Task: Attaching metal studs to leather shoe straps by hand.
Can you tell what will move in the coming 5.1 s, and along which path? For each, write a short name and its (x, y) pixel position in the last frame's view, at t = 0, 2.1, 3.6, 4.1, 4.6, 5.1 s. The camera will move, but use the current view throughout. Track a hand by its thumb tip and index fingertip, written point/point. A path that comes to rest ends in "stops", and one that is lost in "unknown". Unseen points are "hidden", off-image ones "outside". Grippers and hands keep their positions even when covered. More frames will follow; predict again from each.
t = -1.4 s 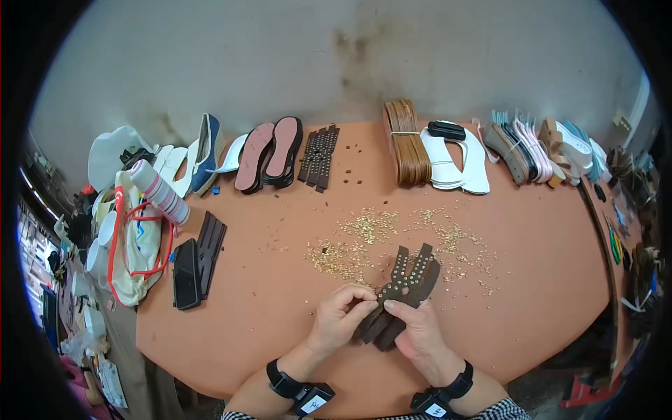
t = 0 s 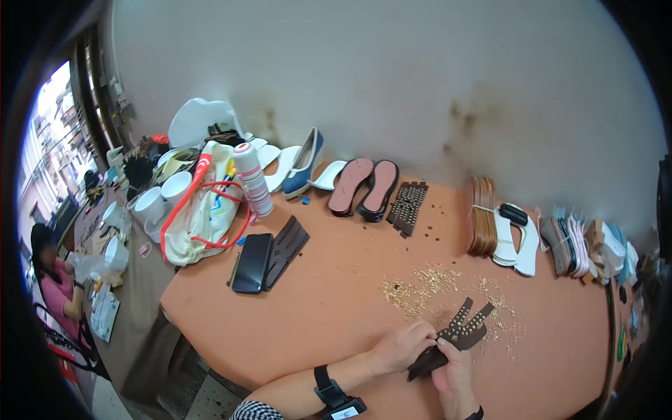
brown studded leather shoe strap: (452, 339) (448, 340) (467, 330) (462, 333) (458, 335) (456, 338)
left hand: (431, 343)/(429, 336) (421, 341)/(413, 327) (403, 326)/(399, 324) (407, 322)/(406, 319) (416, 340)/(416, 337) (423, 347)/(423, 341)
right hand: (439, 342)/(448, 329) (436, 343)/(438, 334) (450, 333)/(458, 324) (444, 335)/(452, 327) (439, 338)/(448, 328) (436, 342)/(446, 332)

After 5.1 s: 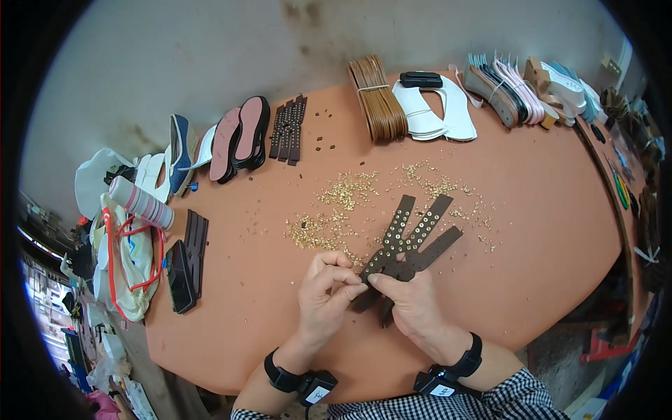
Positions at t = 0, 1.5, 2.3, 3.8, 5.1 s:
brown studded leather shoe strap: (399, 260) (385, 265) (464, 245) (438, 246) (424, 227)
left hand: (364, 286)/(356, 282) (354, 285)/(340, 279) (347, 282)/(352, 278) (298, 261)/(294, 257) (326, 250)/(325, 245)
right hand: (375, 276)/(381, 258) (365, 287)/(367, 273) (447, 241)/(454, 238) (425, 243)/(429, 235) (413, 240)/(421, 222)

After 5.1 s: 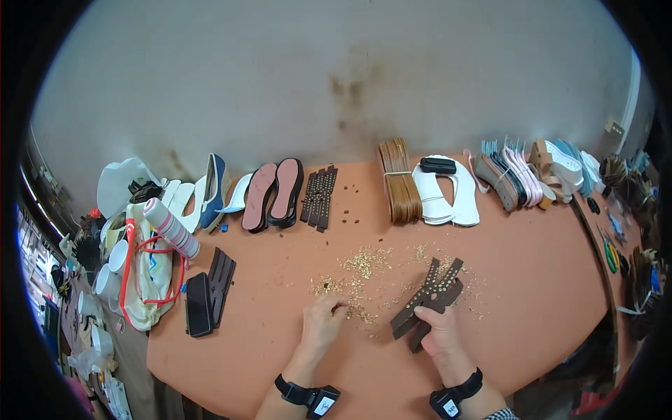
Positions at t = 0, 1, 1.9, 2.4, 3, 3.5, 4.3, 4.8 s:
brown studded leather shoe strap: (428, 298) (408, 290) (409, 293) (403, 298) (398, 299) (394, 302) (396, 299) (387, 305)
left hand: (344, 307)/(344, 304) (343, 306)/(339, 305) (361, 313)/(353, 311) (369, 321)/(360, 316) (367, 318)/(356, 313) (362, 323)/(346, 314) (366, 318)/(352, 307) (363, 322)/(349, 308)
right hand: (418, 308)/(426, 294) (389, 300)/(396, 291) (386, 303)/(395, 295) (380, 310)/(385, 303) (378, 316)/(380, 306) stops

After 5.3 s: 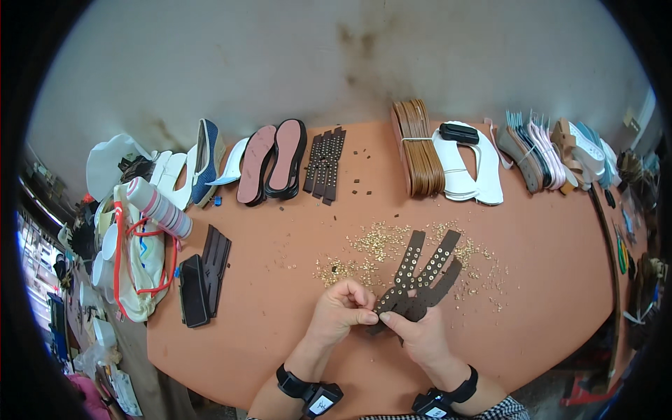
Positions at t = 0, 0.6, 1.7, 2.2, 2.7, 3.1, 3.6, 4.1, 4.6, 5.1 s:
brown studded leather shoe strap: (410, 294) (412, 293) (413, 294) (415, 293) (412, 295) (414, 293) (430, 277) (424, 277) (415, 281) (405, 290)
left hand: (377, 317)/(359, 302) (379, 312)/(361, 299) (383, 316)/(375, 310) (381, 315)/(368, 307) (380, 319)/(359, 306) (380, 313)/(362, 304) (335, 289)/(332, 281) (349, 294)/(343, 292) (339, 283)/(337, 284) (358, 295)/(357, 288)
right hand: (385, 314)/(389, 302) (391, 308)/(396, 295) (394, 311)/(398, 299) (394, 311)/(394, 303) (391, 313)/(392, 306) (390, 311)/(392, 302) (418, 285)/(421, 276) (415, 285)/(417, 278) (408, 287)/(408, 284) (399, 293)/(398, 289)

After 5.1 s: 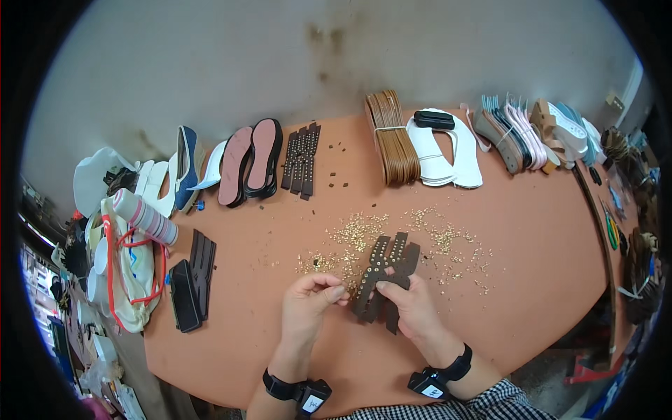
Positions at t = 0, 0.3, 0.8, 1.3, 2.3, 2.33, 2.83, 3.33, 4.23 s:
brown studded leather shoe strap: (385, 278) (382, 281) (380, 283) (377, 287) (371, 285) (372, 285) (404, 265) (397, 280) (388, 285)
left hand: (339, 286)/(337, 279) (344, 294)/(339, 290) (363, 303)/(355, 298) (363, 308)/(354, 302) (360, 303)/(343, 280) (360, 303)/(343, 281) (303, 275)/(297, 259) (307, 279)/(303, 277) (323, 277)/(318, 272)
right hand: (380, 282)/(378, 278) (377, 286)/(374, 279) (374, 292)/(371, 281) (371, 300)/(366, 287) (369, 302)/(361, 294) (369, 302)/(361, 294) (398, 276)/(401, 263) (391, 288)/(397, 278) (384, 291)/(381, 281)

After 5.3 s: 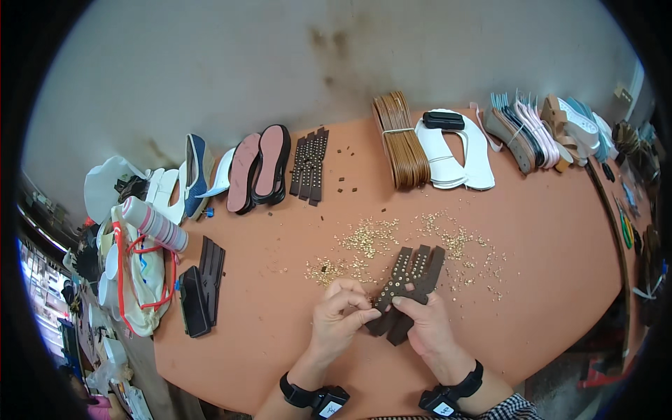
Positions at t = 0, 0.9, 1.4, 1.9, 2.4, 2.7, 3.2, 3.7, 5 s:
left hand: (377, 314)/(368, 310) (384, 321)/(374, 316) (386, 320)/(369, 310) (389, 319)/(380, 315) (386, 319)/(375, 313) (385, 317)/(374, 311) (388, 315)/(368, 295) (388, 318)/(371, 299) (323, 285)/(316, 281)
right hand: (396, 300)/(399, 288) (389, 309)/(387, 299) (390, 311)/(389, 299) (394, 304)/(396, 295) (394, 303)/(393, 295) (394, 304)/(390, 299) (393, 313)/(389, 303) (394, 315)/(390, 304) (401, 301)/(406, 285)

